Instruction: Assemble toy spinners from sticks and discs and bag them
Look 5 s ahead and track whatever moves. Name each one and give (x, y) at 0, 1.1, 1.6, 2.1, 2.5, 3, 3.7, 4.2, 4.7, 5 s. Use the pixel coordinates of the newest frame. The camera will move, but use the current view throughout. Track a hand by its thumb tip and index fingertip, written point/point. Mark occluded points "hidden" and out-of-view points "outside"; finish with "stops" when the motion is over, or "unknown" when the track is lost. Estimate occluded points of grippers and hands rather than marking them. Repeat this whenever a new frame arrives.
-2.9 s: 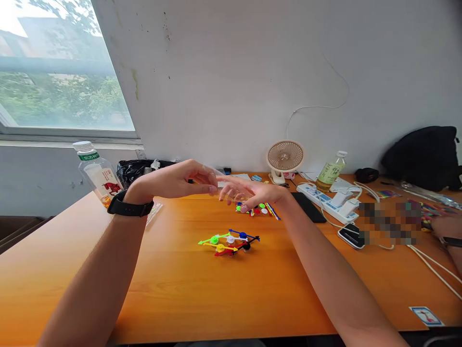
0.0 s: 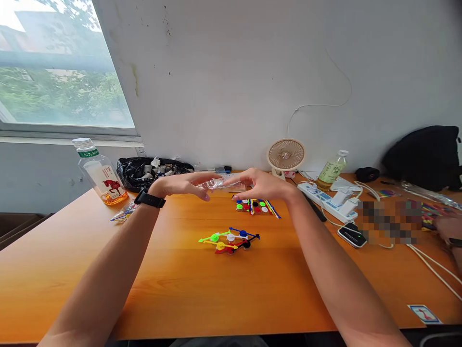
clear plastic bag: (219, 183) (205, 184) (205, 184) (203, 190) (210, 193) (208, 194) (197, 192) (198, 191) (205, 186) (211, 187)
blue spinner: (243, 233) (243, 233) (233, 216) (237, 176) (225, 192) (211, 196) (192, 201) (191, 200) (196, 201) (200, 202)
green spinner: (214, 237) (214, 237) (214, 237) (214, 237) (214, 237) (214, 237) (214, 237) (219, 216) (227, 176) (219, 187)
left hand: (211, 199)/(225, 180) (196, 204)/(201, 196) (197, 203)/(201, 195) (204, 206)/(213, 193) (212, 210)/(221, 195) (210, 208)/(214, 199) (201, 203)/(204, 202) (199, 203)/(203, 200) (205, 202)/(214, 197) (209, 204)/(217, 201)
right hand: (235, 201)/(225, 188) (244, 229)/(248, 219) (245, 224)/(245, 221) (242, 175)/(245, 179) (230, 189)/(231, 191) (239, 186)/(244, 190) (230, 244)/(230, 236) (226, 210)/(227, 207) (237, 175)/(238, 173) (229, 183)/(228, 184)

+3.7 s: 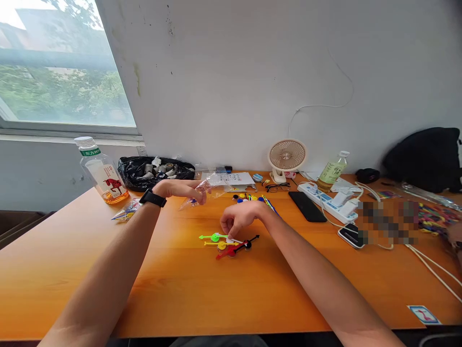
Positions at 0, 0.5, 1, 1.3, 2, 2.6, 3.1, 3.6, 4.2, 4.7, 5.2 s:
clear plastic bag: (199, 192) (199, 191) (207, 186) (213, 186) (203, 187) (208, 186) (219, 188) (216, 187) (199, 188) (211, 194) (219, 191)
blue spinner: (193, 200) (193, 199) (198, 200) (202, 202) (193, 200) (193, 199) (197, 201) (200, 203) (188, 200) (203, 206) (210, 209)
green spinner: (215, 237) (221, 216) (229, 176) (220, 186) (197, 198) (205, 196) (213, 195) hidden hidden hidden hidden
white spinner: (230, 240) (230, 240) (230, 240) (230, 240) (229, 234) (234, 180) (226, 185) hidden hidden hidden hidden
yellow spinner: (222, 245) (222, 245) (222, 245) (222, 245) (222, 245) (222, 245) (222, 245) (222, 245) (215, 247) (237, 167) (225, 192)
left hand: (202, 203)/(205, 201) (200, 202)/(204, 200) (206, 201)/(215, 197) (210, 203)/(218, 200) (204, 198)/(210, 191) (207, 201)/(216, 190) (218, 206)/(224, 193) (212, 203)/(221, 191) (201, 199)/(205, 191) (215, 204)/(219, 193) (229, 201)/(228, 185)
right hand: (231, 244)/(231, 235) (227, 210)/(228, 206) (239, 175)/(240, 173) (230, 183)/(229, 184) (231, 243)/(237, 236) (238, 183)/(239, 189) (242, 181)/(239, 182) (231, 176)/(230, 177) (211, 254)/(203, 251) (241, 159)/(242, 158) (227, 186)/(228, 186)

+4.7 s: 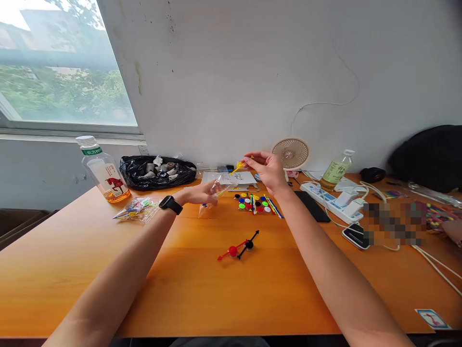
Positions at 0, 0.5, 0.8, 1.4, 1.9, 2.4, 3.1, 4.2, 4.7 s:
clear plastic bag: (212, 193) (221, 190) (219, 201) (215, 207) (220, 218) (220, 216) (217, 212) (219, 213) (220, 214)
blue spinner: (204, 205) (211, 208) (215, 210) hidden hidden (222, 222) hidden (219, 223) (220, 223)
green spinner: hidden hidden (216, 199) (210, 211) (214, 214) stops
yellow spinner: (239, 166) (226, 191) (224, 189) (222, 206) (222, 213) stops
red spinner: (232, 251) (232, 251) (232, 251) (231, 253) (213, 210) (211, 195) (207, 215) hidden hidden
black spinner: (249, 245) (249, 245) (249, 245) (249, 245) (249, 245) (249, 245) (249, 244) (229, 172) (219, 204)
left hand: (216, 203)/(220, 192) (230, 201)/(229, 184) (221, 204)/(229, 191) (226, 216)/(221, 207) (227, 223)/(221, 221) (232, 224)/(227, 220) (227, 220)/(222, 218) stops
right hand: (243, 158)/(244, 157) (228, 186)/(229, 185) (230, 183)/(229, 183) (232, 258)/(230, 246) (217, 208)/(220, 205) (217, 189)/(214, 198) (248, 254)/(244, 253) (226, 177)/(229, 167) (221, 192)/(219, 197)

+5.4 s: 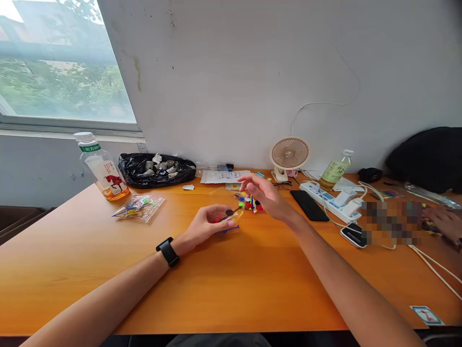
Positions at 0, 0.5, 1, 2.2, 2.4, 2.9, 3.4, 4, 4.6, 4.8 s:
clear plastic bag: (230, 218) (233, 228) (233, 240) (235, 235) (234, 234) (235, 236) (231, 242) (234, 237) (237, 245) (233, 250)
blue spinner: (226, 230) (225, 236) (231, 256) (233, 248) (230, 246) (230, 250) (227, 256) (231, 247) (233, 256) (228, 262)
green spinner: (219, 224) (221, 233) (224, 249) (224, 242) (223, 239) (224, 242) (220, 249) (225, 241) (226, 249) (220, 254)
red spinner: hidden hidden (218, 242) (220, 236) (219, 232) (220, 236) (216, 240) (220, 233) (222, 240) (216, 247)
black spinner: (230, 212) (235, 217) (236, 228) (236, 222) (237, 221) (238, 224) (236, 229) (236, 222) (238, 230) (234, 234)
left hand: (236, 223)/(234, 212) (234, 217)/(237, 216) (230, 211)/(232, 211) (224, 209)/(223, 199) (223, 209)/(223, 207) (227, 213)/(225, 210) (226, 211)/(222, 215) (225, 214)/(223, 216) (228, 215)/(230, 207) (230, 223)/(230, 226)
right hand: (247, 186)/(238, 184) (243, 207)/(246, 211) (241, 209)/(240, 210) (243, 207)/(242, 201) (244, 207)/(244, 205) (242, 211)/(243, 205) (239, 218)/(236, 216) (246, 213)/(240, 215) (236, 220)/(239, 224) (233, 223)/(236, 228)

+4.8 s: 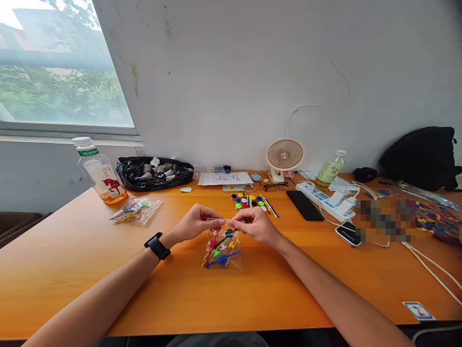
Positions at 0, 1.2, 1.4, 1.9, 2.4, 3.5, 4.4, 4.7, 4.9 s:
clear plastic bag: (223, 246) (159, 193) (160, 198) stops
green disc: (238, 205) (238, 205) (238, 205) (238, 205) (238, 205) (217, 221) (217, 222) (216, 221) (213, 219)
green stick: hidden hidden hidden (252, 204) (252, 204) hidden (237, 208) (229, 208) (226, 210)
left hand: (225, 222)/(225, 225) (185, 207)/(177, 209) (195, 201)/(193, 200) (261, 286)/(279, 256) (242, 251)/(252, 232) (224, 224)/(228, 205) (225, 225)/(232, 212) (224, 222)/(230, 217) (221, 218)/(225, 215)
right hand: (228, 222)/(231, 227) (259, 196)/(254, 199) (240, 215)/(243, 220) (221, 258)/(216, 259) (222, 246)/(214, 245) (228, 219)/(235, 203) (228, 223)/(239, 207) (225, 223)/(227, 212) (226, 226)/(225, 212)

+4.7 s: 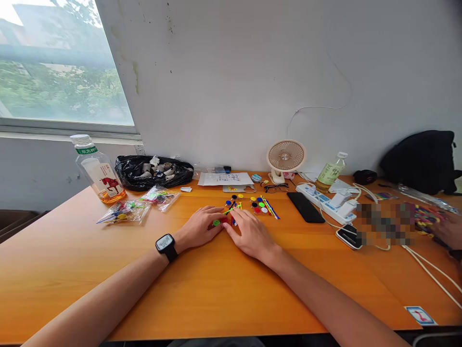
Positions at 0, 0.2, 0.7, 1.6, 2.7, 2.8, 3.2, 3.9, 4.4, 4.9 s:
green disc: (216, 223) (213, 221) (210, 219) (217, 233) (232, 245) stops
green stick: (230, 209) (226, 211) (222, 209) (231, 214) (229, 224) (229, 225) (230, 239) (227, 243) (226, 242) (233, 241)
left hand: (224, 224)/(230, 218) (222, 219)/(225, 216) (218, 217)/(218, 212) (234, 233)/(238, 232) (235, 251)/(230, 237) (235, 250)/(227, 233) (234, 247)/(232, 243) (234, 248)/(229, 244) (233, 247)/(232, 243) (230, 239)/(230, 224)
right hand: (226, 224)/(228, 213) (226, 228)/(226, 213) (232, 224)/(224, 214) (238, 214)/(232, 214) (235, 227)/(233, 222) (234, 231)/(233, 227) (234, 240)/(231, 239) (235, 243)/(229, 245) (236, 246)/(231, 250) (238, 229)/(237, 220)

